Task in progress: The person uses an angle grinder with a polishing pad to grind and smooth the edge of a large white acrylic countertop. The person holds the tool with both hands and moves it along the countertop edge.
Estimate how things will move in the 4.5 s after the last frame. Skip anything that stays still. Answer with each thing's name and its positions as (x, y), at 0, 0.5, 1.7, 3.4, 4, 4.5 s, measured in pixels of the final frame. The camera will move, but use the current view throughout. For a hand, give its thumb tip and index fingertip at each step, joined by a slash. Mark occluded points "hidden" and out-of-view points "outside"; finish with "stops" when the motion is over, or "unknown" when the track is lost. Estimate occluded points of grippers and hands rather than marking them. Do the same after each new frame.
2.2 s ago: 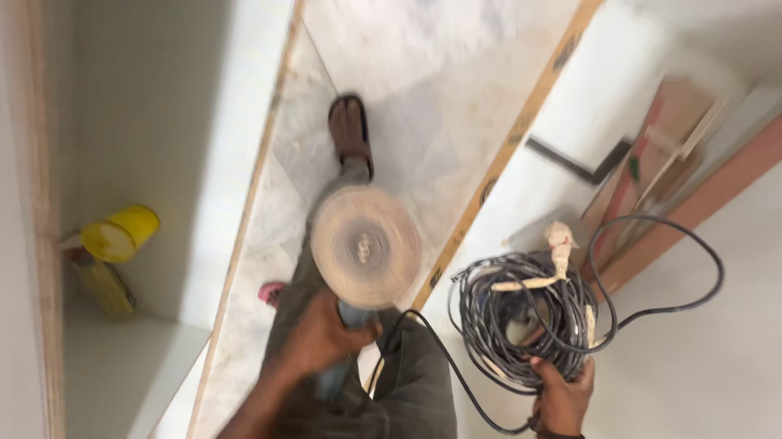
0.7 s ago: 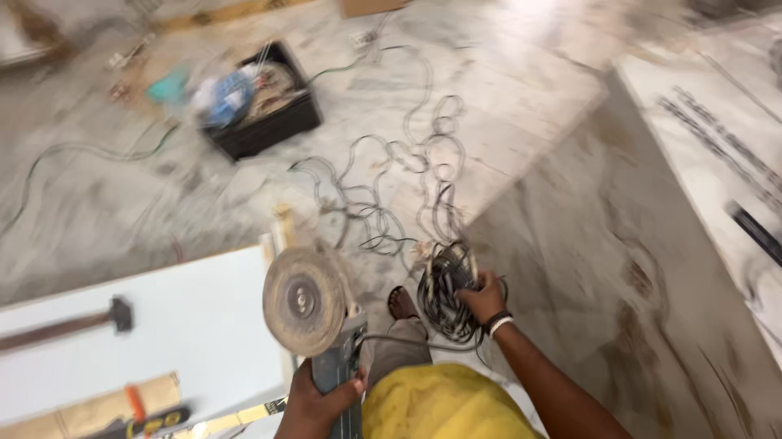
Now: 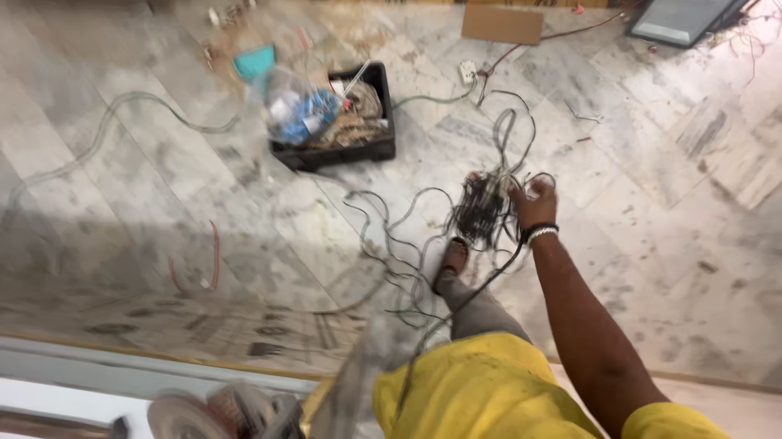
angle grinder with polishing pad: (238, 417) (380, 160) (419, 199) (410, 192) stops
coiled black extension cable: (484, 210) (453, 63) (460, 168) (447, 174) stops
left hand: (339, 401)/(323, 376) (409, 161)/(399, 154) (427, 197)/(415, 200) (467, 85)/(463, 90) (499, 52)/(499, 55) (502, 68)/(500, 67)
right hand: (509, 183)/(534, 178) outside (486, 180)/(482, 178) (497, 77)/(498, 79) (507, 58)/(509, 62) (500, 67)/(499, 68)

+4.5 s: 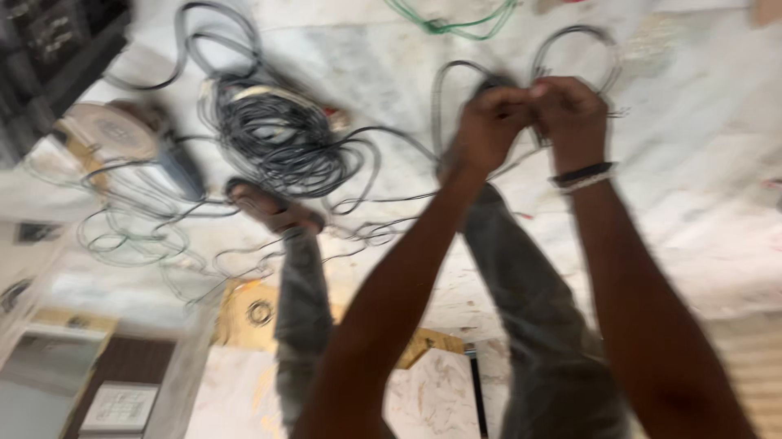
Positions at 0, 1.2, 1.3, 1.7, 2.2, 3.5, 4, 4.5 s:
left hand: (539, 108)/(544, 93) (538, 7)/(542, 13) (538, 5)/(544, 12) outside/(541, 1) outside/(550, 6) outside/(548, 1) outside/(545, 2) (393, 162)/(374, 140)
right hand: (547, 92)/(543, 88) outside/(565, 4) outside/(563, 4) outside outside outside outside unknown

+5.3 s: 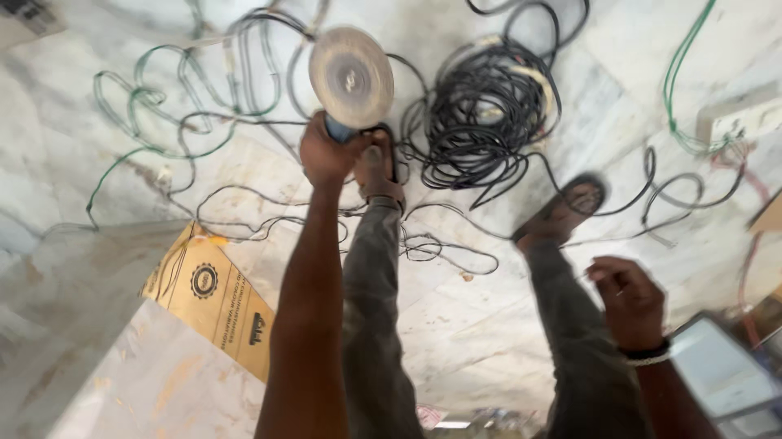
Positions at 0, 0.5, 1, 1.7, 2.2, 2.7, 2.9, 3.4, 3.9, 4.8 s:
angle grinder with polishing pad: (346, 110) (414, 426) outside hidden hidden outside outside outside outside outside
left hand: (368, 133)/(339, 116) outside outside unknown
right hand: (598, 271)/(600, 262) outside outside unknown

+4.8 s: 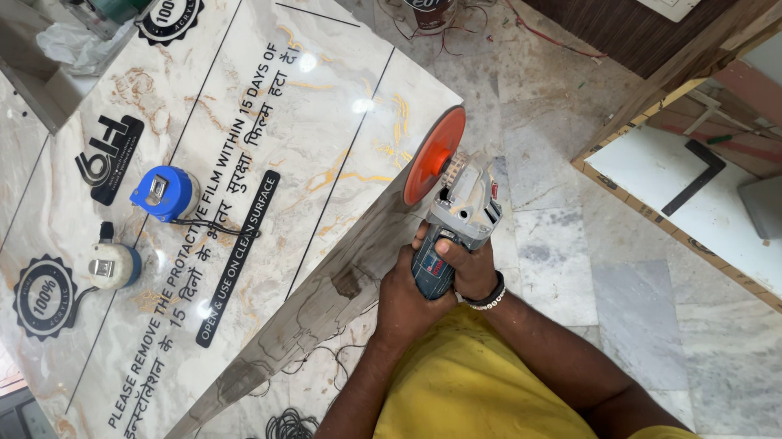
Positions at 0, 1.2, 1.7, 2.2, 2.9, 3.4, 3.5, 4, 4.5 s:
angle grinder with polishing pad: (452, 222) (419, 256) (460, 247) (459, 253) (440, 240) (427, 245) (424, 246) (408, 263) (391, 282)
left hand: (454, 286)/(425, 255) (423, 319)/(397, 286) (460, 328)/(434, 277) (462, 311)/(435, 258) (439, 308)/(411, 269) (424, 312)/(401, 278) (422, 316)/(398, 281) (407, 330)/(383, 292) (388, 346)/(366, 312)
right hand: (441, 244)/(432, 223) (406, 285)/(402, 254) (475, 254)/(456, 249) (493, 227)/(481, 220) (436, 257)/(423, 236) (417, 266)/(410, 241) (413, 270)/(406, 245) (395, 287)/(390, 260) (376, 308)/(372, 278)

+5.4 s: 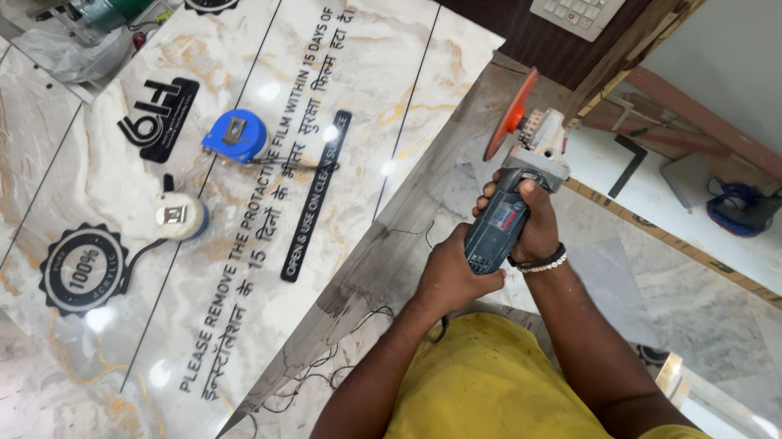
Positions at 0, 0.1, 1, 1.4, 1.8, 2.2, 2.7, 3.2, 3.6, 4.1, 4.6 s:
angle grinder with polishing pad: (513, 193) (512, 180) (468, 205) (454, 222) (443, 240) (455, 253) (448, 240) (438, 252) (429, 267) (420, 288) (435, 344)
left hand: (505, 275)/(478, 237) (507, 265)/(478, 230) (471, 288)/(446, 259) (456, 306)/(432, 277) (445, 325)/(423, 293) (451, 342)/(427, 302) (450, 329)/(424, 293) (440, 341)/(416, 306) (432, 356)/(409, 317) (425, 378)/(401, 339) outside/(405, 383)
right hand: (527, 184)/(497, 176) (525, 172)/(494, 168) (474, 202)/(449, 195) (459, 222)/(437, 211) (447, 240)/(427, 228) (463, 254)/(437, 241) (457, 237)/(431, 228) (444, 254)/(421, 241) (434, 269)/(412, 255) (424, 292)/(405, 275) (449, 347)/(425, 321)

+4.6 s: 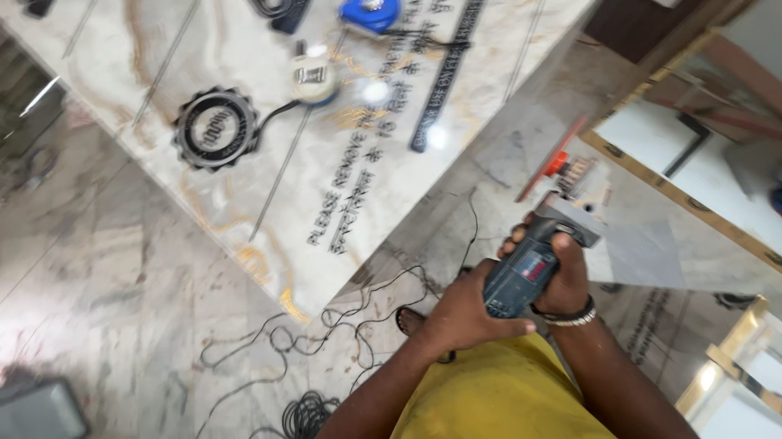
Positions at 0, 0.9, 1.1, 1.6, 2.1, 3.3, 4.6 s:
angle grinder with polishing pad: (544, 238) (373, 392) (361, 409) (324, 408) (313, 415) (573, 172) (617, 61)
left hand: (530, 331)/(502, 280) outside/(340, 390) outside/(324, 417) outside/(301, 427) outside/(290, 430) (550, 255)/(526, 210) (610, 145)/(575, 118)
right hand: (563, 238)/(528, 221) (372, 420)/(362, 365) (363, 431)/(358, 376) (323, 422)/(326, 378) (311, 432)/(316, 388) (590, 171)/(557, 163) (635, 49)/(598, 65)

